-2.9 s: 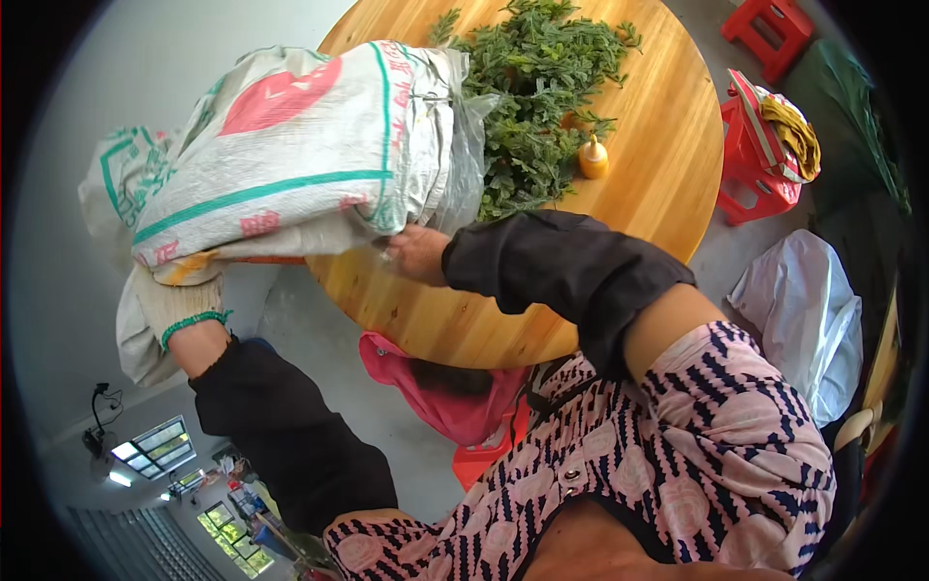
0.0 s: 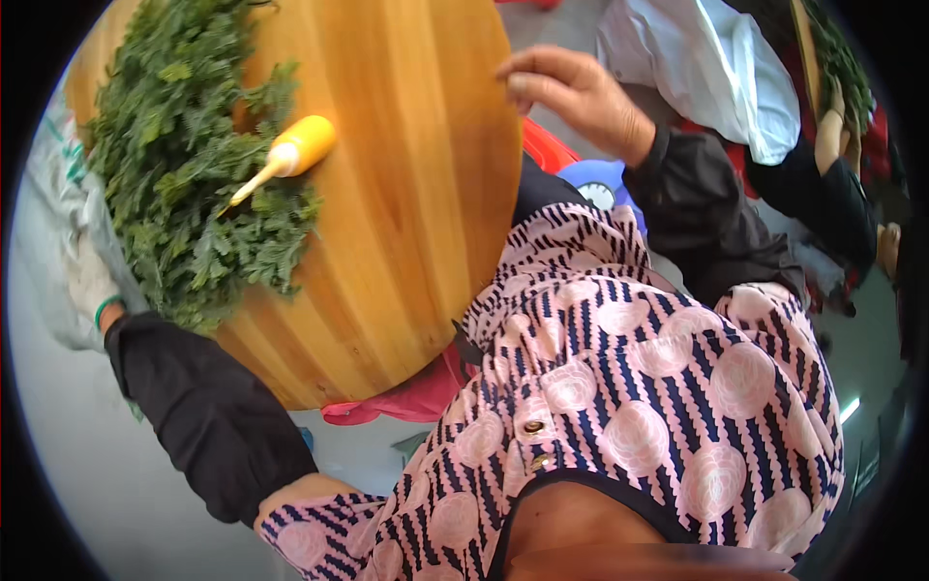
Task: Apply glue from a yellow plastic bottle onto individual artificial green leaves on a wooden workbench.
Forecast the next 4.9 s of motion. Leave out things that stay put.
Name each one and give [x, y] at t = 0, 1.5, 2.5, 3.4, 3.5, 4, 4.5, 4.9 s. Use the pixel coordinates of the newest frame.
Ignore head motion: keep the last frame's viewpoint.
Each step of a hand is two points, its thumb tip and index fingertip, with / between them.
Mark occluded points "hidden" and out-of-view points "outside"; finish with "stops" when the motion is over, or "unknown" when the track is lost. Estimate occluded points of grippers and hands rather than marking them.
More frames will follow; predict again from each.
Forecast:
yellow glue bottle: [299, 147] [171, 143] [246, 124] [308, 303] [323, 293] [296, 310] [193, 256] [214, 210]
white woven sack with plastic liner: [58, 218] [83, 185] [83, 185] hidden hidden hidden hidden hidden
artificial green leaf sprig: hidden hidden hidden [212, 259] [212, 259] [212, 259] [194, 273] [227, 316]
left hand: [80, 250]/[73, 258] [189, 267]/[178, 245] [194, 208]/[143, 209] [294, 321]/[258, 275] [313, 317]/[260, 268] [324, 333]/[207, 301] [183, 307]/[141, 285] [254, 357]/[221, 332]
right hand: [502, 93]/[485, 88] [157, 187]/[165, 121] [224, 174]/[238, 108] [392, 326]/[306, 293] [396, 295]/[297, 298] [333, 330]/[240, 363] [200, 302]/[145, 239] [200, 260]/[185, 170]

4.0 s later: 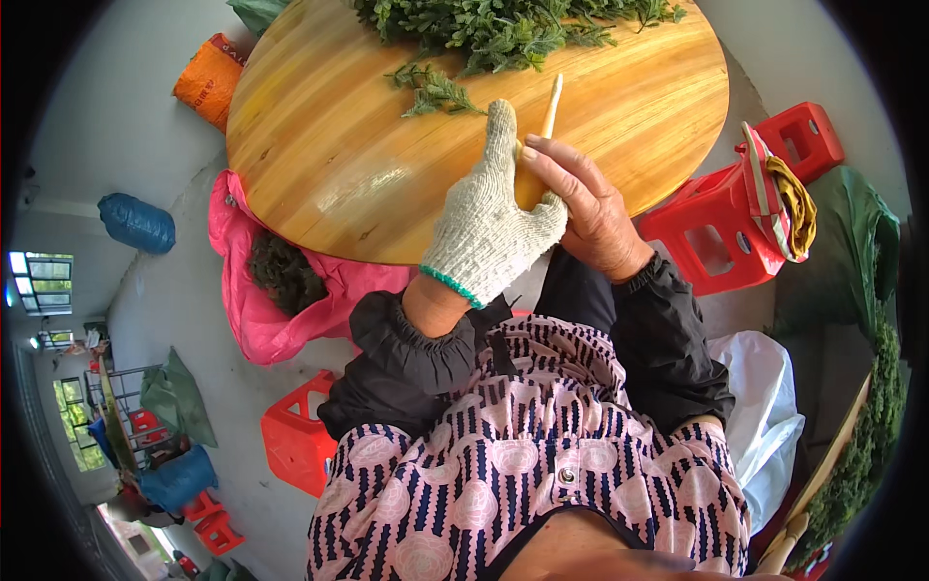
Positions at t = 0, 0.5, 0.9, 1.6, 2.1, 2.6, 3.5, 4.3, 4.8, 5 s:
yellow glue bottle: [533, 177] [565, 89] [602, 96] [568, 100] [594, 108] [554, 119] [519, 113] [508, 101] [506, 94] [507, 85]
artificial green leaf sprig: [456, 99] [423, 92] [396, 142] [412, 136] [451, 149] [430, 145] [434, 140] stops
left hand: [554, 201]/[491, 108] [407, 93]/[411, 44] [403, 182]/[423, 137] [402, 133]/[379, 97] [424, 142]/[400, 102] [426, 149]/[404, 113] [435, 150]/[405, 108] [435, 152]/[410, 115] stops
right hand: [534, 212]/[524, 150] [516, 102]/[552, 48] [569, 95]/[584, 63] [529, 105]/[540, 72] [546, 121]/[562, 78] [508, 130]/[529, 87] [464, 135]/[482, 90] [452, 127]/[460, 98] [453, 124]/[459, 102] [454, 117]/[458, 95]

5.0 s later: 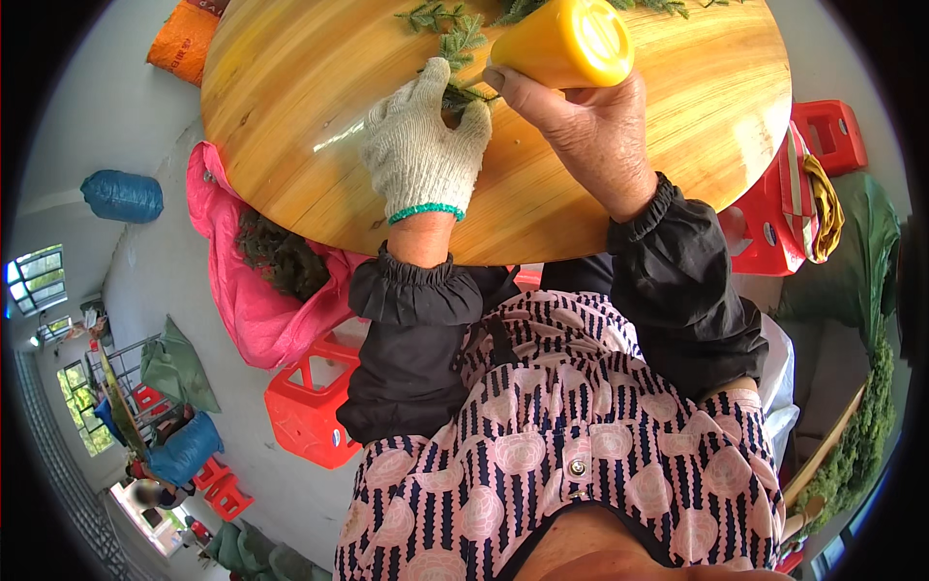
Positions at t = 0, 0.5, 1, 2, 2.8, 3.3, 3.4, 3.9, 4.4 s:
yellow glue bottle: [563, 45] [563, 48] [592, 51] [595, 60] [629, 71] [661, 94] [652, 94] [657, 94] [683, 100]
artificial green leaf sprig: [463, 97] [459, 96] [455, 96] [450, 97] [452, 96] [435, 107] [430, 117] [420, 123] hidden
left hand: [471, 111]/[439, 70] [464, 112]/[436, 71] [458, 109]/[430, 68] [452, 109]/[423, 69] [449, 108]/[422, 66] [421, 123]/[403, 79] [410, 130]/[396, 85] [396, 144]/[376, 102] [252, 257]/[236, 238]
right hand: [498, 84]/[502, 55] [502, 88]/[503, 63] [521, 88]/[527, 58] [529, 95]/[538, 61] [566, 92]/[575, 61] [634, 83]/[633, 66] [632, 80]/[634, 68] [637, 82]/[642, 70] [664, 88]/[664, 75]

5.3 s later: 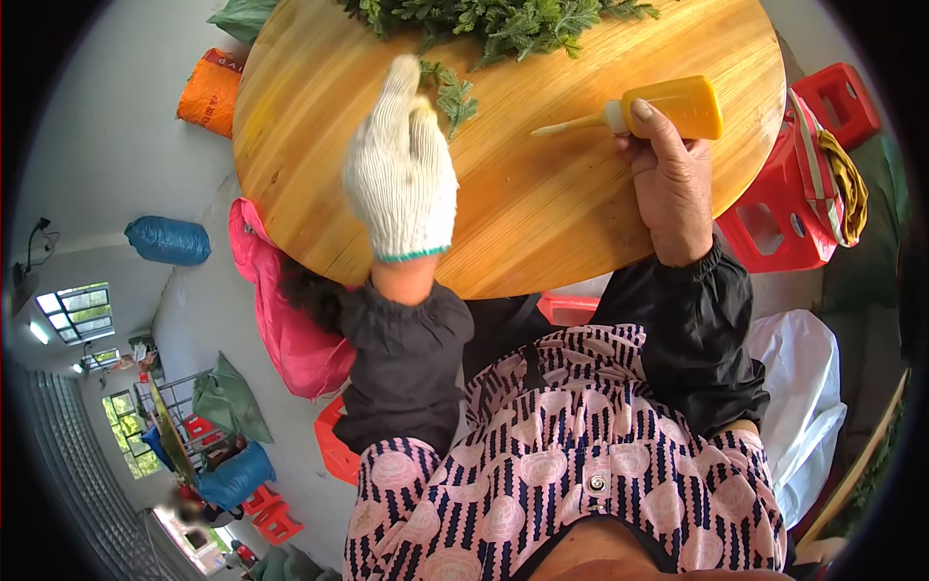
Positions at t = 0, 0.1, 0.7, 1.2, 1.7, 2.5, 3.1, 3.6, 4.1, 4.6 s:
yellow glue bottle: [668, 110] [666, 111] [683, 74] [637, 41] [605, 33] [615, 35] [624, 53] [615, 78] [621, 100] [634, 96]
artificial green leaf sprig: [456, 102] [456, 102] [477, 100] [491, 96] [486, 100] [482, 100] [480, 104] [480, 107] [476, 102] [501, 94]
left hand: [430, 112]/[413, 71] [445, 100]/[452, 51] [474, 107]/[462, 77] [485, 101]/[470, 45] [483, 112]/[456, 56] [477, 108]/[467, 65] [469, 112]/[472, 73] [467, 111]/[468, 77] [456, 105]/[447, 69] [489, 99]/[492, 55]
right hand: [647, 101]/[637, 99] [645, 101]/[633, 101] [651, 67]/[642, 57] [574, 56]/[579, 37] [537, 63]/[548, 31] [544, 66]/[570, 19] [551, 92]/[575, 42] [542, 123]/[557, 71] [554, 127]/[563, 81] [569, 110]/[578, 76]

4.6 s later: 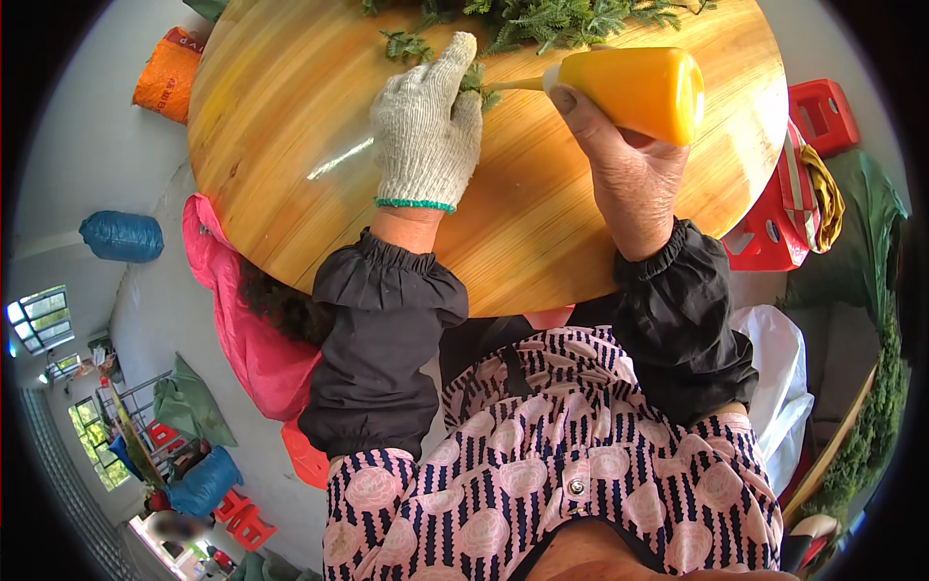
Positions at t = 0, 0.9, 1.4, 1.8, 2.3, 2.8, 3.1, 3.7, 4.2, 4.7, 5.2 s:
yellow glue bottle: [629, 92] [604, 95] [601, 93] [590, 91] [583, 103] [594, 109] [645, 119] [645, 132] [646, 130] [652, 117] [659, 128]
artificial green leaf sprig: [478, 87] [482, 90] [490, 93] [482, 95] [480, 100] [470, 102] [465, 109] [467, 151] hidden hidden hidden
artificial green leaf sprig: [408, 46] [408, 46] [408, 46] [408, 46] [408, 46] [408, 46] [408, 46] [408, 46] [408, 46] [417, 47] [451, 171]
left hand: [465, 92]/[472, 44] [466, 90]/[475, 63] [472, 93]/[478, 67] [470, 95]/[474, 71] [465, 96]/[468, 76] [454, 97]/[458, 74] [439, 112]/[446, 80] [442, 154]/[449, 122] [266, 281]/[242, 262] [409, 59]/[398, 39] [355, 117]/[386, 78]
right hand: [557, 103]/[569, 68] [535, 108]/[551, 67] [535, 111]/[545, 88] [524, 115]/[534, 90] [520, 127]/[528, 101] [538, 131]/[543, 107] [616, 111]/[622, 92] [624, 121]/[626, 107] [631, 118]/[632, 106] [635, 106]/[627, 104] [642, 111]/[634, 106]

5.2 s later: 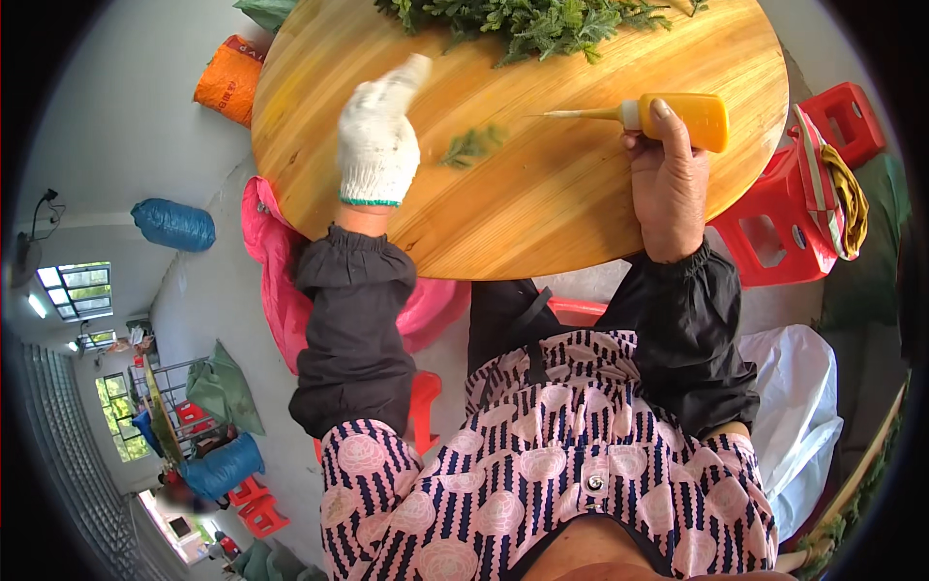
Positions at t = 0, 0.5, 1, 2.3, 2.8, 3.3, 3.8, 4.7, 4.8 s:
yellow glue bottle: [679, 119] [680, 112] [675, 110] [677, 117] [664, 120] [662, 116] [635, 110] [619, 97] [617, 95]
artificial green leaf sprig: [473, 144] [459, 121] [483, 125] [472, 125] [469, 142] [501, 130] [511, 121] stops
left hand: [399, 106]/[427, 72] [470, 146]/[451, 101] [468, 127]/[501, 92] [459, 132]/[464, 86] [451, 146]/[466, 107] [497, 133]/[482, 84] [510, 127]/[493, 66] [513, 128]/[506, 73] [513, 128]/[508, 79]
right hand: [662, 102]/[656, 99] [666, 99]/[659, 98] [661, 96]/[654, 95] [659, 111]/[649, 100] [641, 115]/[628, 113] [635, 110]/[633, 99] [581, 115]/[589, 97] [561, 116]/[568, 94] [558, 117]/[566, 95]

